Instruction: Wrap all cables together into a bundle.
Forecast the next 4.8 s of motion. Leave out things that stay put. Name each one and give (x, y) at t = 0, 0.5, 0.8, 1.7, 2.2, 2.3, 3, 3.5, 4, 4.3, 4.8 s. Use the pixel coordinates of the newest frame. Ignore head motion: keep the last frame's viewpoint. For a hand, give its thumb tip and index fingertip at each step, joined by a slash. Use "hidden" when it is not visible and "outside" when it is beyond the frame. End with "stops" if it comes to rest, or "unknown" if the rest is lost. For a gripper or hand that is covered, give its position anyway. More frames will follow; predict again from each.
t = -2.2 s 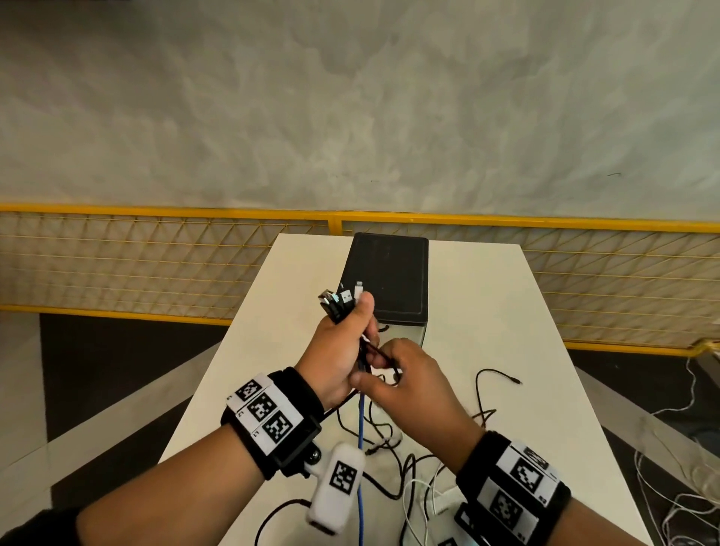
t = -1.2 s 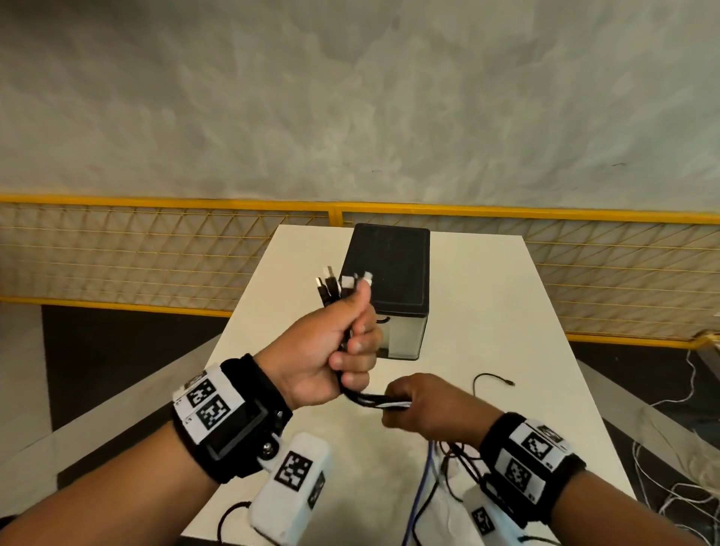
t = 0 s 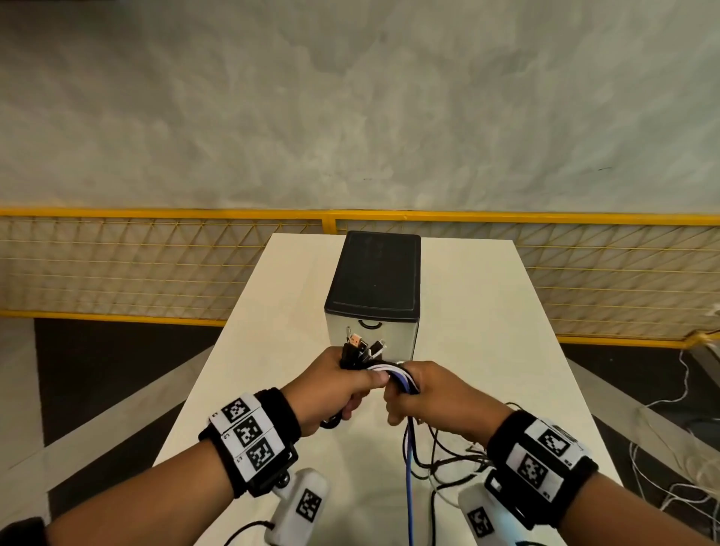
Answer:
bundle of black, white and blue cables: (371, 375) (372, 346) (366, 345) (352, 340) (319, 311) (315, 308) (329, 311) (316, 304) (357, 339) (332, 370) (362, 402)
left hand: (382, 374)/(379, 385) (377, 313)/(380, 336) (370, 306)/(383, 319) (369, 299)/(357, 324) (320, 247)/(312, 271) (312, 241)/(306, 265) (334, 247)/(326, 273) (325, 243)/(315, 263) (384, 287)/(359, 311) (375, 321)/(347, 342) (398, 404)/(388, 404)
right hand: (395, 404)/(392, 400) (386, 366)/(371, 324) (374, 375)/(363, 314) (372, 410)/(370, 391) (418, 466)/(405, 451) (441, 479)/(419, 453) (411, 479)/(403, 452) (466, 465)/(459, 463) (354, 407)/(352, 390) (386, 434)/(394, 438) (381, 396)/(388, 386)

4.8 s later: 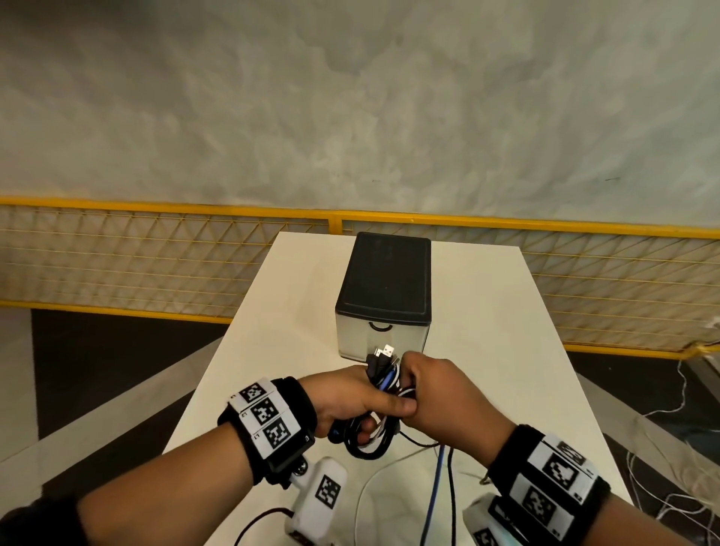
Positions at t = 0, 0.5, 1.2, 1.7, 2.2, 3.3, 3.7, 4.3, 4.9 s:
bundle of black, white and blue cables: (379, 405) (391, 404) (379, 369) (386, 374) (375, 349) (352, 314) (385, 329) (352, 315) (350, 333)
left hand: (415, 409)/(404, 407) (400, 434)/(396, 424) (398, 351)/(395, 364) (417, 342)/(413, 356) (389, 334)/(393, 336) (374, 279)/(362, 295) (412, 314)/(398, 332) (379, 290)/(362, 312) (377, 314)/(359, 331)
right hand: (398, 400)/(406, 390) (402, 421)/(393, 369) (414, 419)/(412, 411) (408, 388)/(406, 370) (397, 400)/(389, 340) (404, 447)/(393, 417) (375, 403)/(379, 357) (413, 407)/(401, 384) (442, 364)/(444, 344)

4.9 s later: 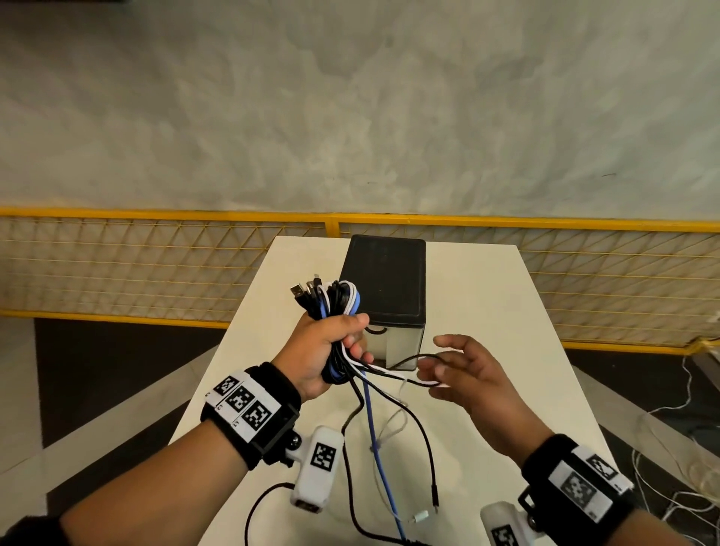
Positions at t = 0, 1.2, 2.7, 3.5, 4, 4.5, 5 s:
bundle of black, white and blue cables: (340, 338) (379, 397) (385, 406) (361, 374) (341, 357) (361, 362) (351, 343)
left hand: (366, 318)/(347, 335) (411, 405)/(394, 403) (398, 430)/(402, 414) (387, 378)/(386, 375) (375, 341)/(376, 340) (395, 351)/(396, 349) (372, 333)/(373, 337)
right hand: (433, 367)/(435, 346) (410, 419)/(409, 403) (414, 407)/(415, 412) (406, 395)/(400, 388) (355, 407)/(338, 338) (362, 431)/(365, 311) (351, 413)/(363, 331)

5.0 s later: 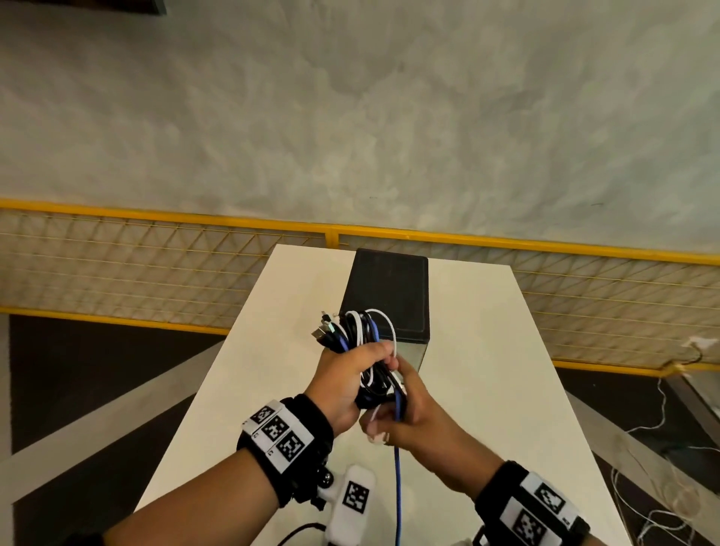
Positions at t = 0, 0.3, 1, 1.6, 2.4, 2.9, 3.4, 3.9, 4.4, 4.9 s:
bundle of black, white and blue cables: (368, 358) (357, 355) (370, 352) (369, 358) (370, 426) (372, 414) (356, 396) (367, 390) (357, 356) (372, 408)
left hand: (387, 348)/(389, 353) (378, 339)/(376, 338) (397, 349)/(394, 338) (399, 348)/(397, 357) (390, 436)/(402, 425) (393, 433)/(400, 408) (377, 404)/(387, 393) (398, 388)/(400, 380) (375, 358)/(369, 356) (392, 425)/(403, 411)
right hand: (368, 427)/(380, 346) (382, 383)/(373, 351) (389, 399)/(383, 341) (379, 461)/(369, 456) (393, 445)/(389, 415) (394, 433)/(385, 366) (397, 381)/(392, 396) (386, 361)/(360, 357) (408, 372)/(391, 389) (395, 410)/(381, 408)

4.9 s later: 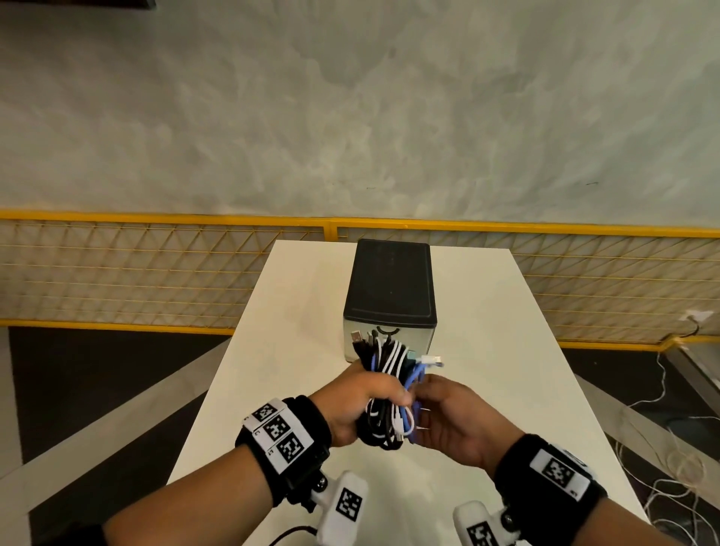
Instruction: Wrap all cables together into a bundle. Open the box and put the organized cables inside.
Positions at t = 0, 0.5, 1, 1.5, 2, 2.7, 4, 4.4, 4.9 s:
bundle of black, white and blue cables: (387, 391) (388, 374) (378, 384) (378, 372) (386, 372) (383, 378) (362, 331) (370, 339) (369, 339)
black box with clear drawer: (391, 299) (391, 299) (391, 299) (391, 299) (391, 299) (391, 299) (395, 294) (396, 295) (402, 316)
left hand: (409, 405)/(419, 391) (410, 382)/(413, 368) (392, 389)/(404, 378) (394, 382)/(398, 372) (406, 382)/(413, 369) (412, 381)/(413, 370) (374, 345)/(373, 329) (383, 354)/(383, 336) (380, 354)/(378, 342)
right hand: (409, 392)/(395, 391) (400, 361)/(375, 355) (383, 370)/(367, 359) (407, 356)/(399, 359) (396, 331)/(384, 343) (406, 330)/(371, 337) (381, 369)/(388, 324) (394, 366)/(398, 340) (406, 466)/(399, 419)

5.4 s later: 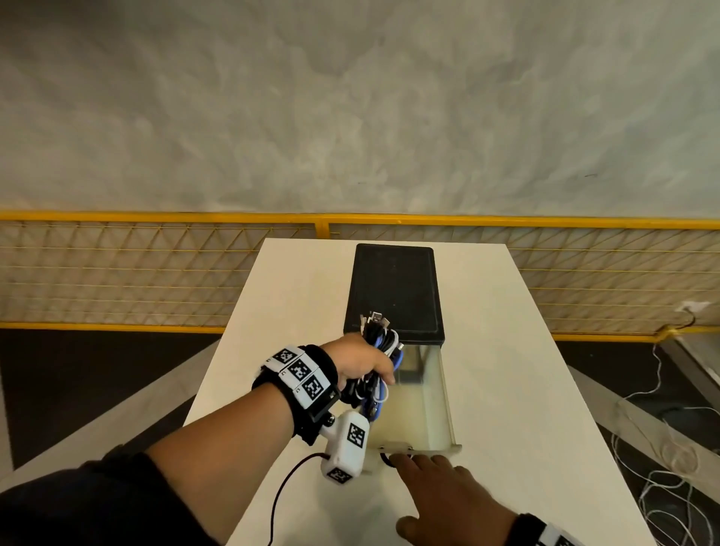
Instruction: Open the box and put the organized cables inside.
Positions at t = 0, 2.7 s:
bundle of black, white and blue cables: (375, 366) (400, 372)
left hand: (389, 380)/(385, 373) (388, 335)/(382, 341)
right hand: (402, 522)/(387, 451) (398, 497)/(396, 474)

